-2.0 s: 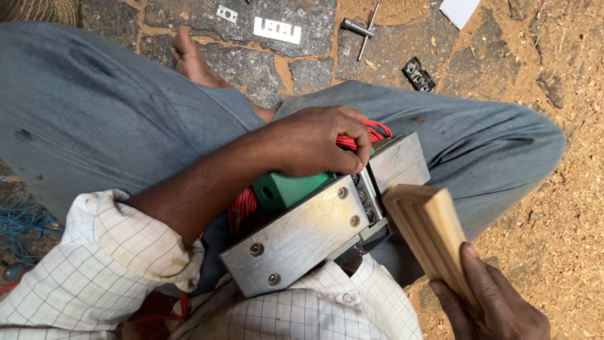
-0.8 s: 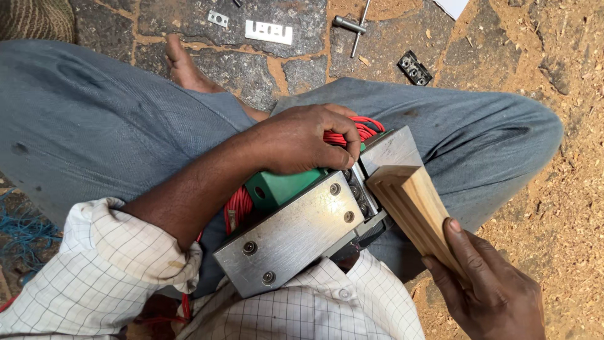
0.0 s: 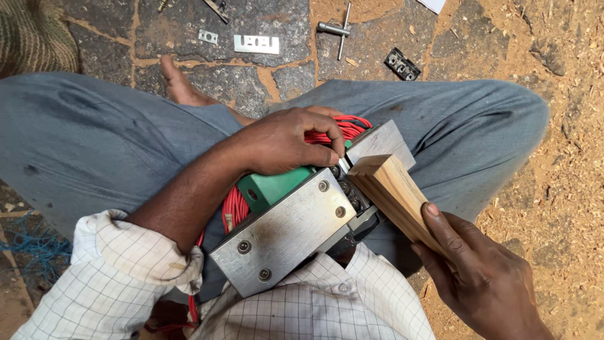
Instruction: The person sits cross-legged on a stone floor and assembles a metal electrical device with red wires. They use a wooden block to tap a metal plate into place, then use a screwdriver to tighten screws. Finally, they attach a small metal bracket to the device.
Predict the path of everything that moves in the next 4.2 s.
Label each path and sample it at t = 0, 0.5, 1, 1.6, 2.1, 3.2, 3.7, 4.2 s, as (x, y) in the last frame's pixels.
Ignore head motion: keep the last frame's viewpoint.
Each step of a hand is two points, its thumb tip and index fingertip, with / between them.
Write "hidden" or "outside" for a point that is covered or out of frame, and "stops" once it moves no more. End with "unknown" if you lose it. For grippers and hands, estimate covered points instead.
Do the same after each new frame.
grooved wooden block: (398, 203) (464, 204) (435, 240) (410, 272) (409, 269) hidden hidden hidden
steel try square: hidden hidden hidden hidden hidden (77, 264) (116, 235) (146, 212)
green and silver electric planer with red cord: (310, 210) (307, 210) (294, 203) (294, 203) (294, 203) (296, 198) hidden hidden
left hand: (334, 164)/(334, 159) (333, 166)/(334, 159) (305, 110)/(308, 98) (248, 9)/(241, 3) (231, 16)/(234, 9) (154, 243)/(151, 227) unknown
right hand: (415, 252)/(428, 208) (451, 246)/(474, 215) (406, 254)/(433, 233) (446, 172)/(451, 160) (444, 188)/(455, 184) (400, 155)/(418, 131) unknown

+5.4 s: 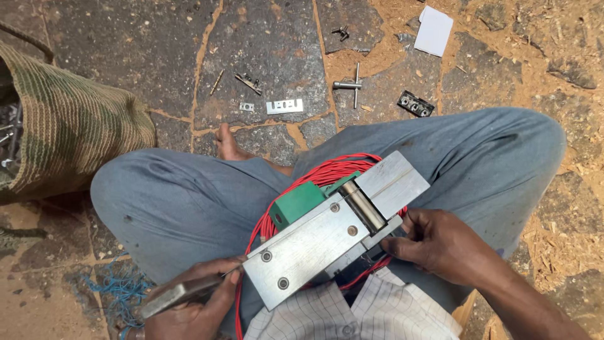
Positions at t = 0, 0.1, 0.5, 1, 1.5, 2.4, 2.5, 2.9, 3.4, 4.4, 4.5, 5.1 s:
grooved wooden block: (464, 310) (464, 310) (464, 310) (464, 310) (464, 310) (464, 310) (464, 310) (464, 310) (464, 310) (493, 228) (488, 230) (469, 235)
steel try square: (225, 276) (225, 274) (223, 275) (221, 273) (219, 274) (232, 301) (232, 299) (229, 269) (234, 281) stops
green and silver electric planer with red cord: (330, 229) (330, 228) (331, 228) (331, 227) (332, 228) (332, 229) (333, 229) (331, 227) (332, 234) (335, 240) (336, 240) (343, 243)
left hand: (234, 278)/(232, 265) (236, 277)/(234, 265) (235, 277)/(234, 266) (233, 277)/(233, 266) (232, 279)/(229, 270) (237, 302)/(235, 293) (227, 292)/(224, 288) (203, 291)/(227, 306) (240, 223)/(240, 221) (356, 191)/(356, 185) (355, 191)/(356, 184) (360, 194)/(359, 188)
right hand: (381, 242)/(413, 250) (381, 245)/(413, 248) (380, 245)/(415, 246) (389, 239)/(411, 249) (382, 239)/(409, 247) (380, 243)/(413, 247) (381, 245)/(416, 247) (377, 244)/(412, 250) (541, 251)/(544, 250) (553, 286)/(563, 212) (554, 283)/(554, 210) (566, 287)/(549, 223)

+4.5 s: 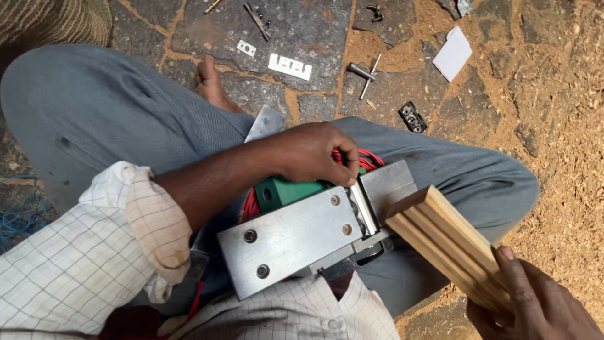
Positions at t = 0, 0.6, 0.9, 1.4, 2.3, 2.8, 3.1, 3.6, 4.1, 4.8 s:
grooved wooden block: (450, 249) (441, 251) (438, 248) (427, 232) (420, 220) (418, 219) (496, 230) hidden hidden hidden
steel try square: (201, 253) (201, 253) (201, 253) (201, 253) (201, 253) (201, 253) (201, 253) (201, 253) (201, 253) (210, 229)
left hand: (350, 183)/(350, 176) (353, 187)/(351, 180) (353, 188)/(351, 180) (353, 188)/(350, 180) (352, 187)/(350, 180) (351, 188)/(350, 181) (349, 187)/(348, 180) (85, 242)/(75, 247) (143, 277)/(128, 298) (118, 248)/(97, 252)
right hand: (474, 300)/(502, 244) (486, 306)/(500, 256) (481, 306)/(495, 249) (468, 286)/(485, 231) (456, 272)/(473, 217) (451, 271)/(470, 215) (478, 278)/(541, 238) (396, 291)/(419, 285) (382, 253)/(384, 252) (376, 246)/(379, 253)

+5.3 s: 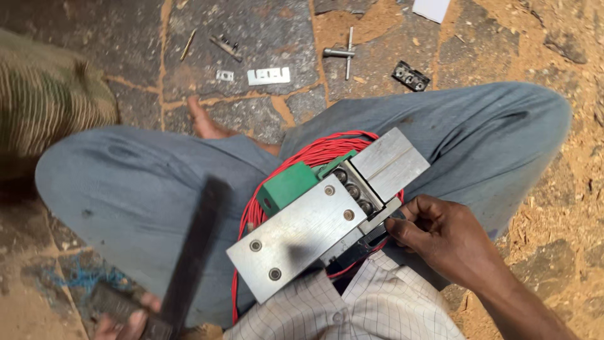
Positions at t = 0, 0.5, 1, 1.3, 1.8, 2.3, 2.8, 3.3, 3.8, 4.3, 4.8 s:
steel try square: (181, 288) (219, 272) (210, 263) (212, 262) (212, 261) (223, 292) (224, 292) (223, 274) (228, 203) (243, 208) (245, 217)
left hand: (107, 299)/(123, 272) (165, 305)/(159, 279) (207, 277)/(195, 263) (206, 275)/(194, 260) (208, 272)/(196, 256) (218, 296)/(213, 280) (220, 292)/(206, 280) (206, 282)/(192, 269) (184, 218)/(173, 201) (207, 216)/(198, 201) (211, 221)/(203, 212)
right hand: (388, 222)/(402, 235) (381, 223)/(409, 239) (382, 223)/(409, 240) (378, 232)/(409, 237) (374, 232)/(411, 233) (377, 225)/(408, 232) (374, 227)/(409, 231) (378, 223)/(409, 230) (412, 153)/(410, 146) (344, 149)/(332, 142) (338, 149)/(328, 139)

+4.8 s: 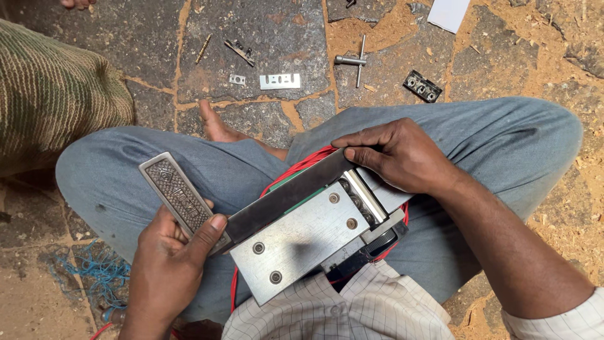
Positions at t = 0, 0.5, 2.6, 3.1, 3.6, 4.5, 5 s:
grooved wooden block: hidden hidden (528, 289) (477, 242) (469, 263) (522, 284) hidden
steel try square: (250, 220) (250, 220) (227, 285) (227, 285) (227, 285) (227, 285) (239, 267)
green and silver electric planer with red cord: (327, 222) (327, 222) (330, 220) (341, 230) (345, 234) (337, 224) (331, 220)
left hand: (218, 220)/(211, 211) (219, 216)/(213, 213) (337, 169)/(340, 154) (350, 184)/(349, 177) (356, 189)/(354, 181) (348, 178)/(349, 167) (158, 317)/(156, 331)
right hand: (345, 156)/(336, 146) (345, 155)/(335, 144) (522, 268)/(526, 264) (469, 281)/(507, 218) (463, 288)/(472, 241) (507, 262)/(541, 263) (518, 233)/(529, 222)

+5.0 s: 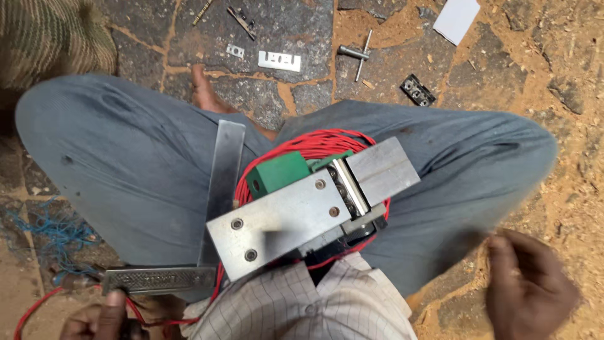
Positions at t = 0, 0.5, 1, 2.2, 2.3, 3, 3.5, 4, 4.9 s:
steel try square: (208, 244) (198, 249) (102, 259) (183, 235) (182, 234) (185, 233) (185, 234) (199, 272) (188, 252)
left hand: (114, 284)/(110, 298) (137, 273)/(136, 271) (100, 268)/(92, 255) (200, 232)/(198, 229) (201, 233)/(200, 231) (203, 232)/(201, 228) (204, 232)/(201, 230) (214, 268)/(211, 267) (202, 253)/(197, 249)
right hand: (481, 240)/(493, 232) (368, 226)/(375, 234) (367, 226)/(379, 238) (357, 232)/(383, 249) (359, 231)/(386, 251) (359, 229)/(389, 249) (359, 228)/(391, 247) (357, 232)/(385, 241) (358, 228)/(390, 244)

